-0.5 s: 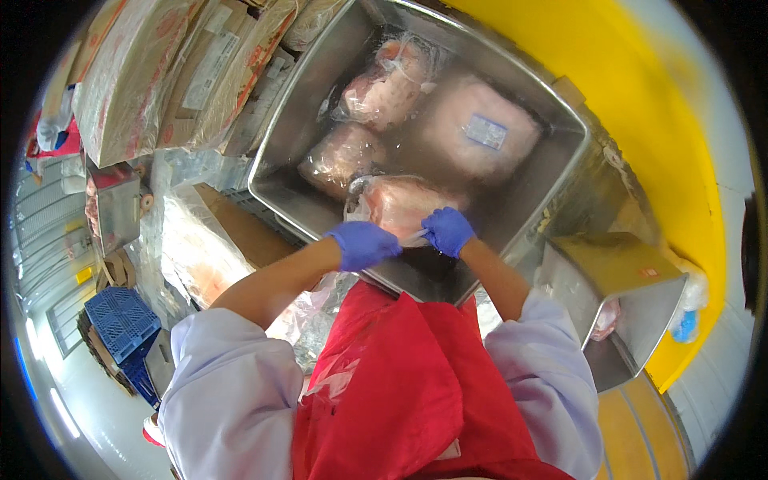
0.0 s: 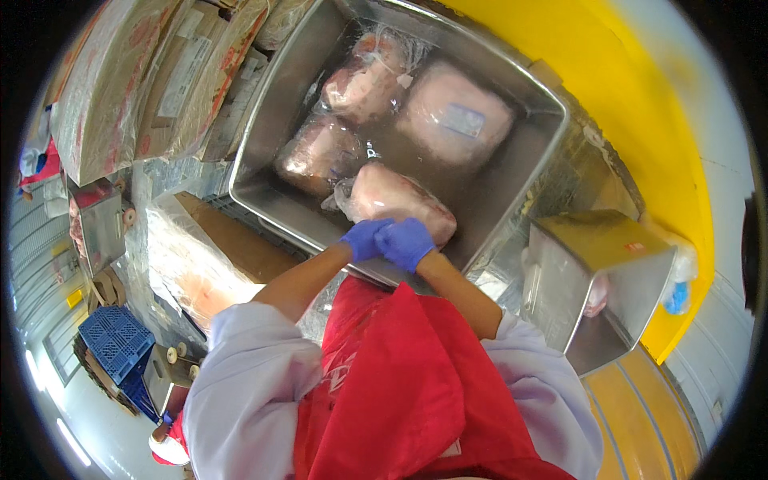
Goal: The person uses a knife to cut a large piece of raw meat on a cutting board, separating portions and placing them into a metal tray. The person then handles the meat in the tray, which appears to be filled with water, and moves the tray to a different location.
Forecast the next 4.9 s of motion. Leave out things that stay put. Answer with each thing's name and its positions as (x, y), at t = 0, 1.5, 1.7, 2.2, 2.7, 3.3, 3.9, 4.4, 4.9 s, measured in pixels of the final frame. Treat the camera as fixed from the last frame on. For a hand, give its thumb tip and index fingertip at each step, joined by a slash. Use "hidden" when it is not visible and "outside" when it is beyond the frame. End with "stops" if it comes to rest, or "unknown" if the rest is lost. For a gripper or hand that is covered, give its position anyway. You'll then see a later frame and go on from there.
large piece of raw pork: (402, 204) (406, 195) (419, 192) (422, 185) (427, 188) (411, 181) (414, 193) (424, 197) (407, 181)
clear plastic wrap: (384, 214) (412, 233) (432, 245) (435, 239) (277, 197) (559, 176) (570, 178) (502, 145) (425, 152)
left hand: (393, 248)/(396, 235) (409, 244)/(400, 253) (415, 263)/(410, 264) (477, 345)/(489, 332) (54, 269)/(99, 296) (466, 208)/(446, 172) (409, 177)/(409, 185) (398, 129)/(401, 156) (367, 108)/(366, 128)
right hand: (374, 237)/(379, 239) (449, 243)/(459, 255) (477, 239)/(483, 248) (425, 251)/(431, 221) (407, 198)/(400, 207) (696, 160)/(683, 205) (699, 201)/(692, 226) (565, 169)/(574, 160) (449, 168)/(447, 168)

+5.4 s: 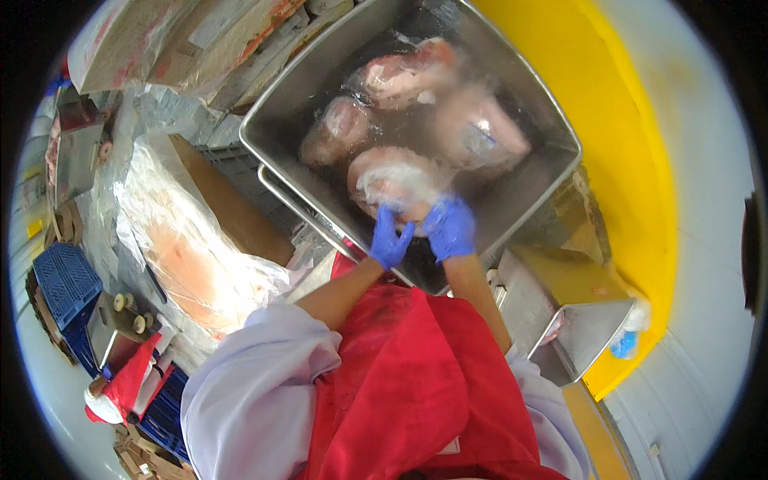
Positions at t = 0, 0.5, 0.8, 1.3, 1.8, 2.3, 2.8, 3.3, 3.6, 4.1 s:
large piece of raw pork: (396, 184) (420, 179) (426, 193) (416, 188) (407, 191) (413, 185) (413, 184) (419, 191) (422, 186) (412, 157)
clear plastic wrap: (406, 186) (461, 163) (475, 217) (391, 234) (515, 212) (516, 222) (507, 226) (515, 235) (517, 236) (505, 227)
left hand: (412, 223)/(398, 201) (437, 209)/(416, 194) (429, 220)/(422, 223) (417, 217)/(407, 211) (541, 258)/(528, 253) (412, 224)/(412, 198) (420, 215)/(423, 208) (427, 229)/(415, 229) (411, 122)/(409, 123) (445, 209)/(440, 200)
right hand: (427, 206)/(430, 204) (512, 151)/(509, 158) (510, 244)/(503, 248) (356, 267)/(351, 260) (425, 253)/(428, 238) (590, 260)/(597, 255) (546, 290)/(555, 285) (542, 304)/(551, 299) (544, 300)/(553, 297) (485, 255)/(506, 236)

